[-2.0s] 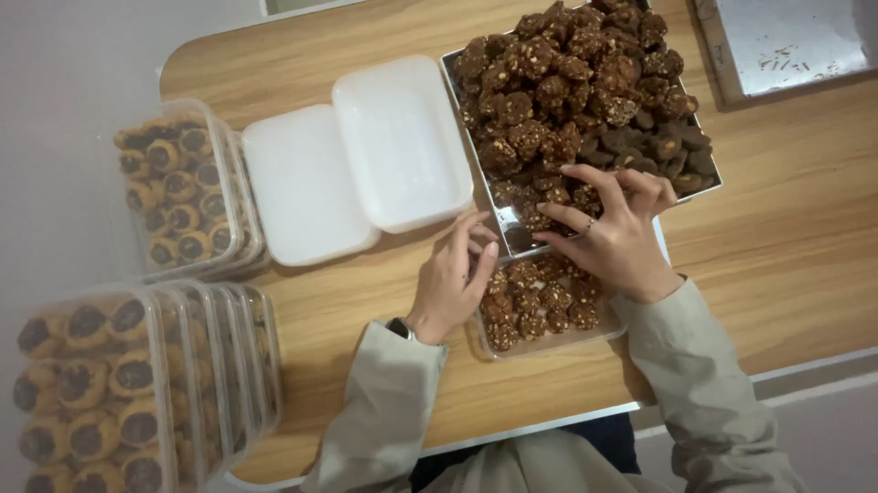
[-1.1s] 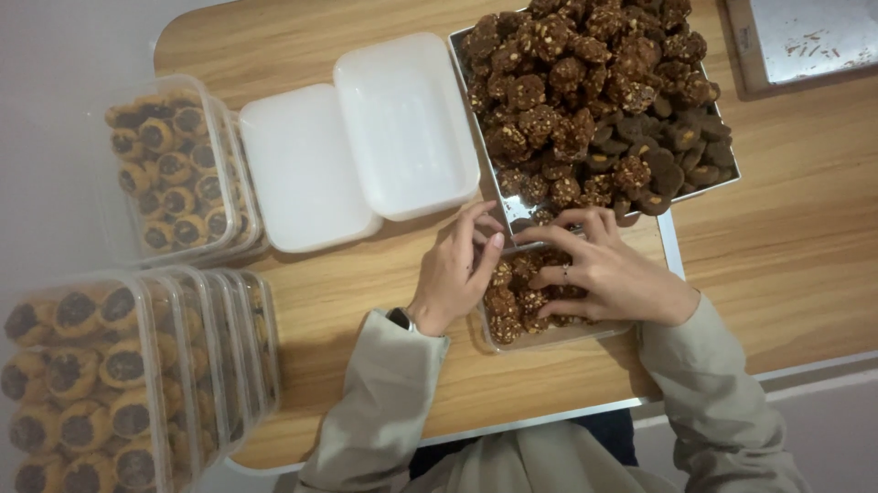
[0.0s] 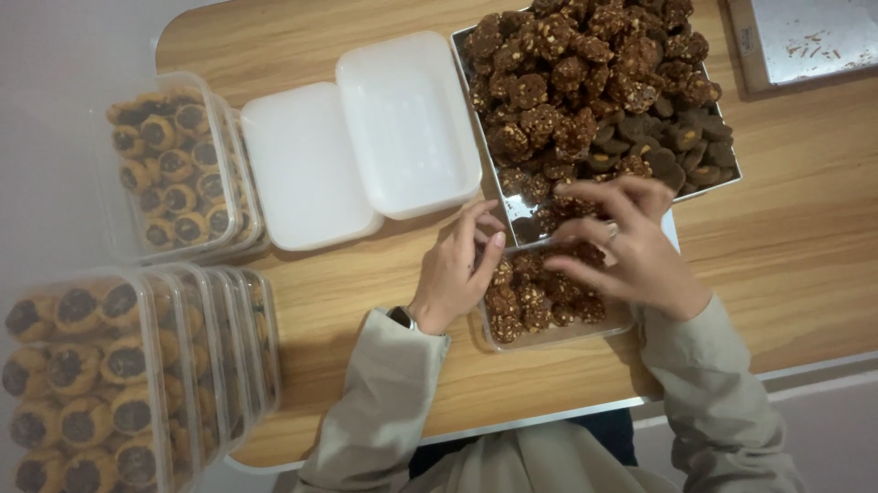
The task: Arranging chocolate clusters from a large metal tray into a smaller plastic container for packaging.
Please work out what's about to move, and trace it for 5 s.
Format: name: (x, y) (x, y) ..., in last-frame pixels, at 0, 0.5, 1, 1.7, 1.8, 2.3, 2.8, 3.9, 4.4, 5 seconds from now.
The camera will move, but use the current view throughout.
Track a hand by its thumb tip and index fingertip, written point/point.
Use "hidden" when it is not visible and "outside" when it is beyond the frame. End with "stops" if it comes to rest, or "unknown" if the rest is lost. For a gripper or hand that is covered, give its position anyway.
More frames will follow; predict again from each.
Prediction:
nutty chocolate cluster: hidden hidden hidden hidden hidden (601, 205) (600, 201) (526, 249) (518, 249) (650, 208)
left hand: (503, 236)/(498, 205) (504, 237)/(498, 206) (503, 236)/(498, 205) (506, 237)/(501, 206) (506, 237)/(501, 205) (502, 236)/(499, 203) (502, 237)/(499, 203) (518, 265)/(505, 251) (511, 257)/(498, 250) (500, 252)/(506, 242)
right hand: (547, 270)/(557, 239) (536, 292)/(532, 252) (539, 278)/(533, 247) (591, 192)/(586, 186) (599, 201)/(588, 186) (585, 212)/(594, 191) (587, 213)/(603, 197) (529, 252)/(539, 233) (516, 270)/(522, 226) (651, 215)/(619, 204)

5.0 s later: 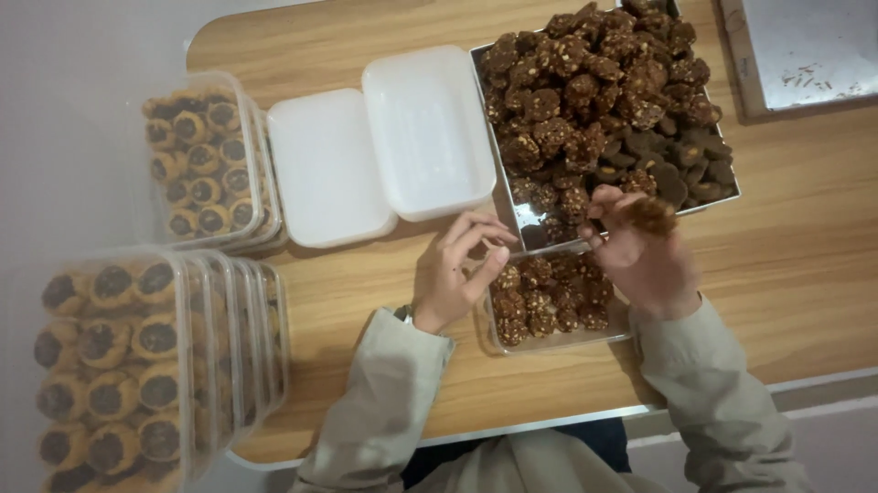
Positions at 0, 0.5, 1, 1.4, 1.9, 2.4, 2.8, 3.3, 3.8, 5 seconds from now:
nutty chocolate cluster: (652, 215) (685, 192) (653, 199) (564, 232) (549, 239) (551, 323) (546, 325) stops
left hand: (508, 252)/(514, 243) (511, 245)/(515, 230) (513, 245)/(514, 232) (502, 236)/(513, 234) stops
right hand: (652, 221)/(622, 211) (719, 209)/(649, 194) (677, 219)/(632, 186) (554, 259)/(578, 215) (553, 255)/(560, 223) (564, 343)/(546, 304) (563, 347)/(540, 313) (560, 347)/(538, 317) (555, 333)/(529, 319) (550, 298)/(542, 294)

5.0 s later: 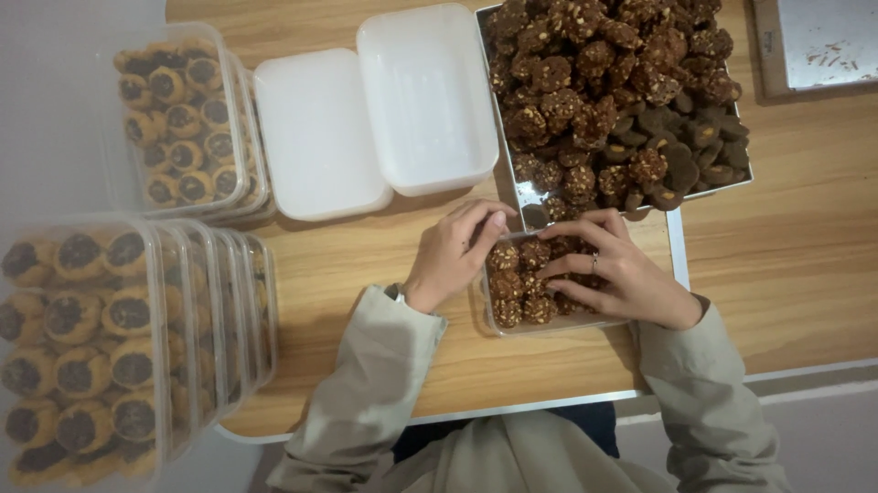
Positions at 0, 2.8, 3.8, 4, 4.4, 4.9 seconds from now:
left hand: (501, 215)/(515, 213) (502, 220)/(513, 217) (506, 221)/(515, 217) (513, 223)/(518, 217) stops
right hand: (551, 283)/(543, 278) (533, 456)/(479, 410) (666, 153)/(660, 144) (657, 154)/(650, 140) (664, 150)/(658, 137) (618, 166)/(613, 153)

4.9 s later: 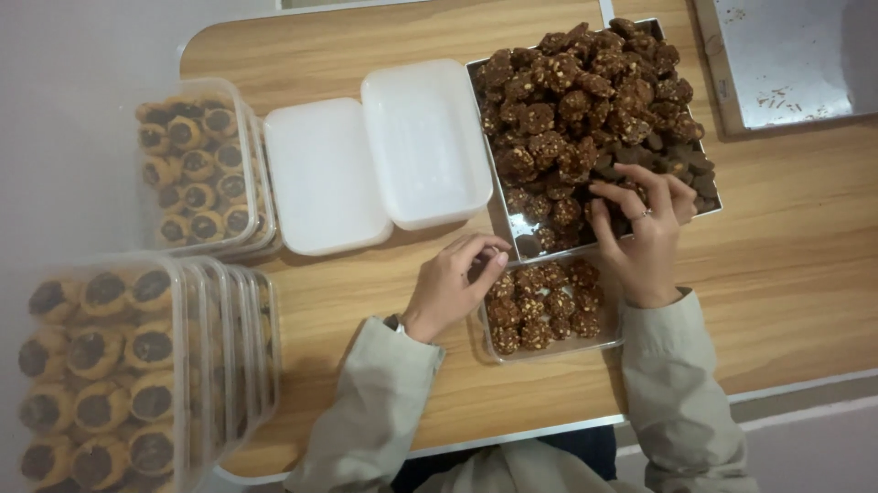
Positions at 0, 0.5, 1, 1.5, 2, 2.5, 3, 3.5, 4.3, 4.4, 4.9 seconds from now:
flat dark chocolate cookie: (527, 245) (527, 245) (527, 245) (527, 245) (527, 247) (603, 205) (666, 170) stops
right hand: (599, 199)/(594, 188) (571, 215)/(565, 208) (565, 214)/(561, 207) (547, 227)/(548, 230) (529, 242)/(537, 238) (596, 209)/(618, 198) (664, 167)/(671, 175) (703, 164)/(701, 167) (539, 182)/(526, 154) (541, 183)/(523, 148) (542, 171)/(515, 155)

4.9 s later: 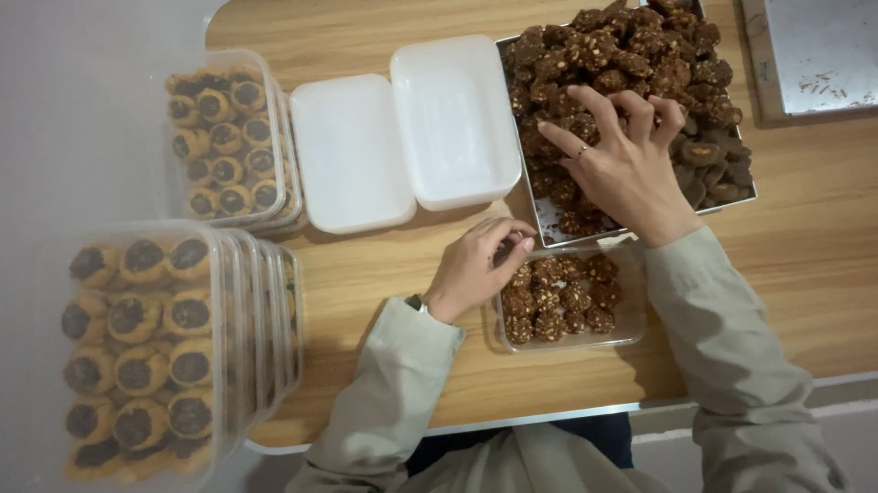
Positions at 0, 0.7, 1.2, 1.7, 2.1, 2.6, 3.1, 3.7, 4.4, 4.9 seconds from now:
nutty chocolate cluster: (543, 148) (546, 155) (559, 156) (583, 191) (544, 232) (555, 237) (558, 234) (565, 244) (577, 267) (611, 295)
left hand: (530, 244)/(533, 236) (529, 246)/(532, 236) (530, 245)/(532, 236) (534, 245)/(535, 231) (538, 253)/(533, 218) (557, 243)/(546, 226) (541, 232)/(539, 243) (556, 246)/(547, 239) (568, 266)/(556, 263) (543, 236)/(541, 218)
right hand: (574, 151)/(548, 133) (562, 164)/(564, 142) (566, 171)/(575, 142) (577, 203)/(598, 174) (548, 246)/(561, 216) (562, 252)/(577, 223) (574, 243)/(582, 234) (577, 255)/(582, 239) (570, 282)/(585, 251) (615, 324)/(615, 281)

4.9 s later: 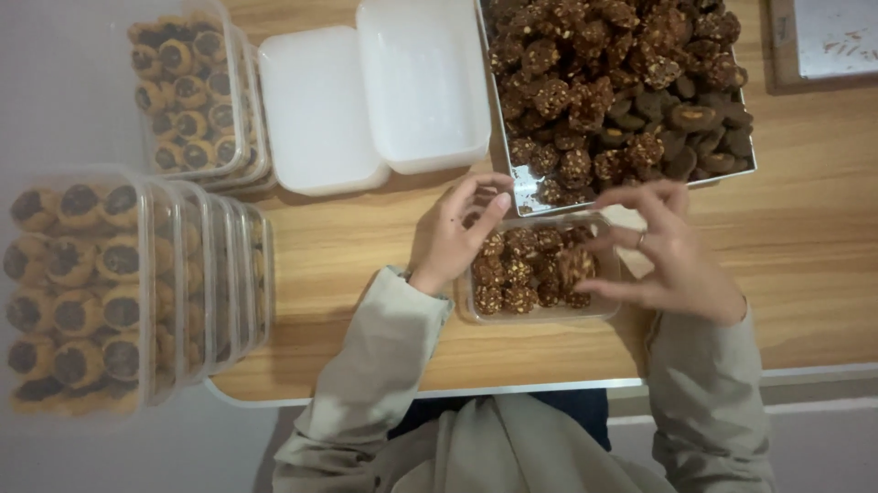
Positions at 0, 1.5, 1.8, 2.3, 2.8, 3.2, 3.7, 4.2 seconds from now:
nutty chocolate cluster: (578, 266) (600, 203) (613, 144) (615, 137) stops
right hand: (580, 297)/(584, 252) (598, 225)/(619, 190) (603, 150)/(632, 136) (600, 144)/(606, 151) (558, 178)/(595, 156) (566, 183)/(585, 161) (565, 187)/(581, 159) (580, 181)/(599, 147)

